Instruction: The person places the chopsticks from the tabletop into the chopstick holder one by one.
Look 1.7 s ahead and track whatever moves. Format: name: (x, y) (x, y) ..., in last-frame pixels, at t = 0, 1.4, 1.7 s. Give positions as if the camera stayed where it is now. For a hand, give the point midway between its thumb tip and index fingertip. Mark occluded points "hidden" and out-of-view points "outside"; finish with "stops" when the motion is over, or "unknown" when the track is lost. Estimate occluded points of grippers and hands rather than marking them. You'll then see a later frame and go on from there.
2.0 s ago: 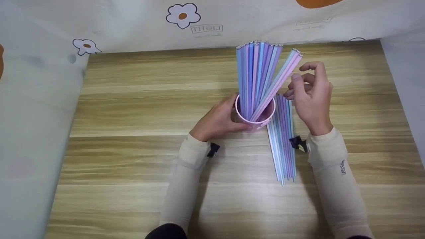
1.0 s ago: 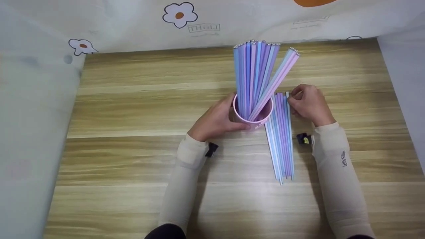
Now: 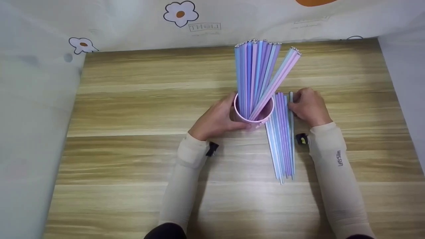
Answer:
mint green chopstick: (292, 135) (317, 79) (314, 60)
right hand: (289, 106) (338, 48) (341, 29)

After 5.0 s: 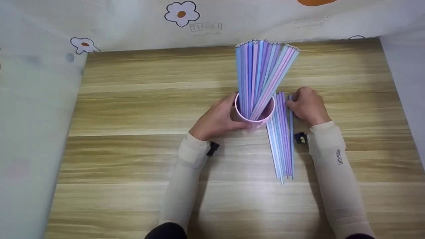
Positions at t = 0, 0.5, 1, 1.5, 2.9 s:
light blue chopstick: (292, 137) (293, 129) (295, 113) (312, 80) (276, 83)
right hand: (287, 105) (298, 92) (311, 78) (344, 46) (290, 58)

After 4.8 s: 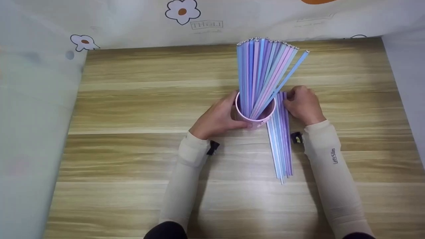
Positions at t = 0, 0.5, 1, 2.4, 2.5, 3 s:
purple chopstick: (288, 133) (291, 132) (304, 113) (295, 76) (292, 77) (281, 84)
right hand: (284, 101) (289, 101) (312, 80) (316, 49) (312, 51) (293, 64)

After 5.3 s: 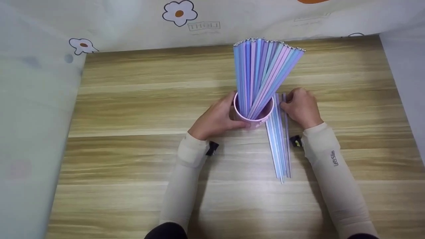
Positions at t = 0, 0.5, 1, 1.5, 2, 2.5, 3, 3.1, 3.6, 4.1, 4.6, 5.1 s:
purple chopstick: (287, 135) (292, 123) (313, 81) (302, 62) (280, 78) (274, 85) stops
purple chopstick: (282, 135) (282, 135) (282, 135) (282, 135) (282, 135) (282, 135) (282, 135) (282, 135) (282, 135) (284, 136) (290, 129) (299, 109)
right hand: (281, 105) (295, 91) (337, 52) (331, 29) (296, 52) (286, 67) (298, 80) (295, 84) (277, 103) (280, 106) (290, 97) (311, 74)

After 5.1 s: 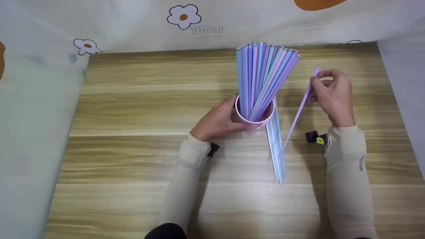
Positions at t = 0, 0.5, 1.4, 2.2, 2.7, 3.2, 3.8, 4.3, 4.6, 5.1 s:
purple chopstick: (299, 112) (317, 74) (286, 73) (275, 85) (275, 85) hidden hidden hidden hidden hidden
mint green chopstick: (280, 134) (280, 134) (280, 134) (280, 134) (280, 134) (280, 134) (281, 135) (283, 134) (293, 122) (303, 100)
right hand: (311, 79) (340, 39) (304, 43) (286, 65) (291, 80) (277, 98) (275, 104) (277, 107) (297, 93) (317, 71)

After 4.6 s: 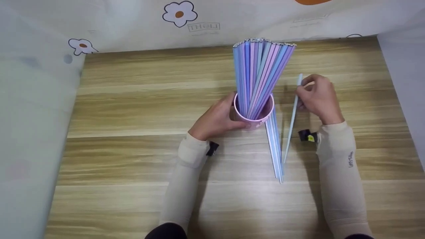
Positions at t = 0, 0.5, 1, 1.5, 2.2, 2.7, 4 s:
mint green chopstick: (292, 119) (303, 96) (315, 60) (288, 66) (273, 81) stops
right hand: (296, 89) (316, 67) (342, 28) (304, 38) (281, 60) (287, 70) (271, 105)

